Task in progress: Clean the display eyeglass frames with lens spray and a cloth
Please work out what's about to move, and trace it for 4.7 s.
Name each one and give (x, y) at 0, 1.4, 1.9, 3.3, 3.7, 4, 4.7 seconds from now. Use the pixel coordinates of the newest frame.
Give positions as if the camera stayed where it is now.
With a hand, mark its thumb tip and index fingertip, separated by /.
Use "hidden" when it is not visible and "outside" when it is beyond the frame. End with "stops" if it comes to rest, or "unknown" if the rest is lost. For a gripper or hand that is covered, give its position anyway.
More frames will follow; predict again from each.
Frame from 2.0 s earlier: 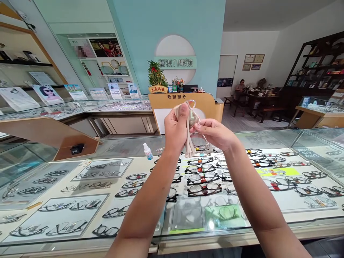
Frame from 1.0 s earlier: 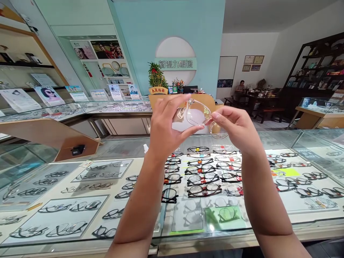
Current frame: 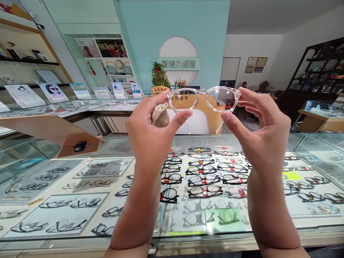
clear round eyeglasses: (203, 100) (198, 102) (201, 100) (209, 104) stops
beige cleaning cloth: (160, 115) (168, 118) (171, 118) (180, 123) (177, 121) (178, 121) (183, 120)
left hand: (193, 116)/(174, 93) (199, 119)/(175, 90) (198, 116)/(176, 86) (204, 118)/(176, 92) (201, 114)/(174, 92) (201, 114)/(175, 93) (207, 116)/(178, 90)
right hand: (224, 115)/(233, 90) (214, 118)/(219, 102) (217, 115)/(225, 92) (245, 99)/(241, 97) (246, 100)/(241, 97) (245, 100)/(238, 96) (242, 99)/(235, 95)

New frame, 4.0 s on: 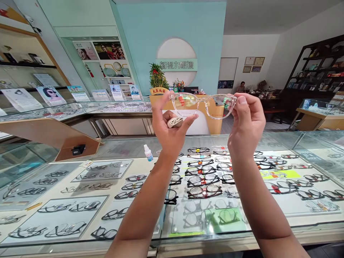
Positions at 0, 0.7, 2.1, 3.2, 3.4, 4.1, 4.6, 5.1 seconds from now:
clear round eyeglasses: (204, 105) (206, 104) (203, 106) (249, 148) (251, 147) hidden hidden (249, 149)
gray eyeglasses with red tag: (232, 193) (232, 193) (232, 193) (232, 193) (232, 193) (232, 193) (264, 190) (202, 144)
beige cleaning cloth: (175, 122) (180, 121) (194, 147) (197, 133) (198, 135) (201, 165) (194, 160) (188, 155)
left hand: (198, 115)/(171, 94) (203, 117)/(174, 92) (196, 107)/(207, 120) (215, 130)/(205, 135) (217, 135)/(206, 138) (240, 183)/(233, 185) (246, 190)/(241, 189) (198, 143)/(195, 146)
right hand: (240, 100)/(234, 96) (238, 99)/(231, 96) (208, 120)/(204, 116) (250, 147)/(248, 148) (249, 144)/(251, 147) (255, 132)/(260, 145) (258, 132)/(263, 145) (207, 146)/(210, 151)

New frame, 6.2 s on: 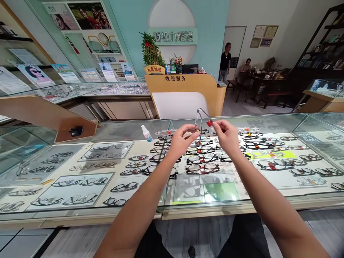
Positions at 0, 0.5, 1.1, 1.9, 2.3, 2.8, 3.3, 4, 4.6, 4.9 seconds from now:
gray eyeglasses with red tag: (201, 124) (207, 128) (205, 125) (206, 126) (213, 121) (213, 121) (215, 118) (212, 121) (208, 124) (204, 127)
beige cleaning cloth: (187, 135) hidden hidden (190, 134) (172, 142) (160, 144) (161, 144) (191, 147) (190, 156) (189, 156)
small white spray bottle: (146, 134) (146, 134) (146, 134) (146, 134) (146, 134) (145, 132) (145, 123) (187, 129) (179, 131) (173, 132)
left hand: (200, 134)/(197, 130) (207, 140)/(203, 136) (206, 138)/(201, 134) (207, 141)/(195, 131) (169, 116)/(157, 118) (149, 118)/(148, 126) (155, 118)/(145, 119) (191, 124)/(190, 127) (176, 119)/(186, 134) (160, 114)/(174, 142)
right hand: (213, 123)/(213, 128) (207, 128)/(220, 117) (220, 133)/(218, 125) (200, 133)/(198, 132) (207, 128)/(205, 128) (207, 129)/(205, 130) (210, 125)/(207, 125) (207, 127)/(203, 129) (203, 130)/(199, 132) (202, 133)/(196, 136)

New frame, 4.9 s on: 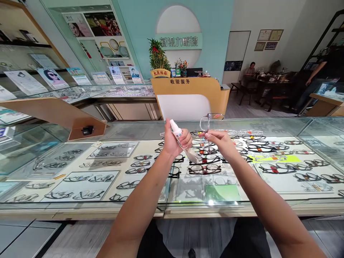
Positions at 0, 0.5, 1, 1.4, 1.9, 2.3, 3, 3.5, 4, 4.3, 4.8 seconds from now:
gray eyeglasses with red tag: (206, 129) (200, 133) (208, 129) (212, 126) (213, 125) (212, 126) (212, 126) (206, 131) (205, 132) (209, 127) (208, 128)
beige cleaning cloth: (191, 156) (186, 157) (178, 149) (173, 143) hidden hidden (189, 141) (193, 148) (195, 145) (201, 136) (200, 138)
small white spray bottle: (177, 133) (188, 137) (195, 143) (166, 122) (150, 127) (152, 135) stops
left hand: (166, 116)/(178, 142) (187, 125)/(190, 148) (200, 134)/(193, 155) (170, 120)/(172, 124) (157, 130)/(152, 132) (161, 131)/(153, 137) (180, 132)/(180, 113) (190, 136)/(191, 119) (191, 132)/(187, 125) (199, 129)/(196, 130) (194, 127)/(194, 131)
right hand: (204, 134)/(199, 136) (202, 140)/(197, 145) (209, 130)/(202, 134) (212, 127)/(205, 130) (213, 127)/(207, 129) (213, 128)/(207, 130) (214, 127)/(208, 130) (207, 134)/(200, 135) (203, 137)/(197, 139) (208, 133)/(202, 135) (204, 136)/(200, 137)

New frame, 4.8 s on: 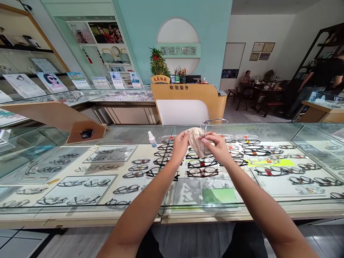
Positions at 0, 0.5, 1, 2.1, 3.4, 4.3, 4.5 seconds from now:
gray eyeglasses with red tag: (206, 132) (211, 127) (212, 129) (207, 132) (206, 132) (199, 135) (198, 137)
beige cleaning cloth: (198, 141) (194, 142) (203, 146) (201, 152) (199, 152) (193, 144) (192, 145)
left hand: (192, 131)/(193, 135) (196, 131)/(189, 138) (201, 135)/(203, 140) (204, 137)/(206, 141) (208, 141)/(207, 140) (190, 128)/(196, 133) (192, 129)/(198, 134)
right hand: (202, 139)/(198, 140) (210, 132)/(204, 132) (209, 133)/(203, 134) (208, 135)/(200, 136) (208, 136)/(200, 137) (202, 142)/(197, 146) (201, 144)/(196, 149)

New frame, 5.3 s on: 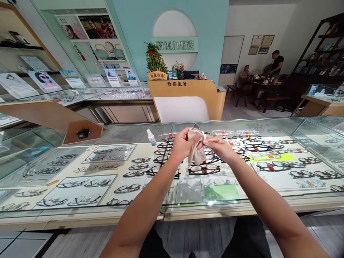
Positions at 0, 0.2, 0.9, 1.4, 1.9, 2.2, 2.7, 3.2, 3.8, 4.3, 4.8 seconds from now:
gray eyeglasses with red tag: (198, 135) (198, 135) (198, 134) (198, 136) (201, 135) (200, 136) (204, 131) (206, 129) (205, 136) (215, 64) (204, 76)
beige cleaning cloth: (196, 146) (197, 147) (195, 145) (197, 144) (201, 144) (200, 145) (191, 139) (188, 144) (195, 139) (174, 88) (166, 93)
left hand: (203, 134)/(197, 137) (196, 128)/(196, 138) (195, 129)/(194, 139) (205, 139)/(198, 136) (200, 133)/(201, 135) (207, 136)/(200, 135) (184, 122)/(189, 127) (184, 122)/(185, 130) (210, 143)/(203, 122) (209, 79)/(177, 40) (197, 90)/(171, 63)
right hand: (202, 142)/(198, 148) (204, 140)/(200, 147) (202, 144)/(196, 150) (202, 143)/(197, 150) (207, 139)/(204, 148) (205, 140)/(201, 150) (212, 133)/(206, 143) (213, 131)/(207, 141) (216, 134)/(215, 149) (244, 88)/(264, 44) (224, 93)/(238, 60)

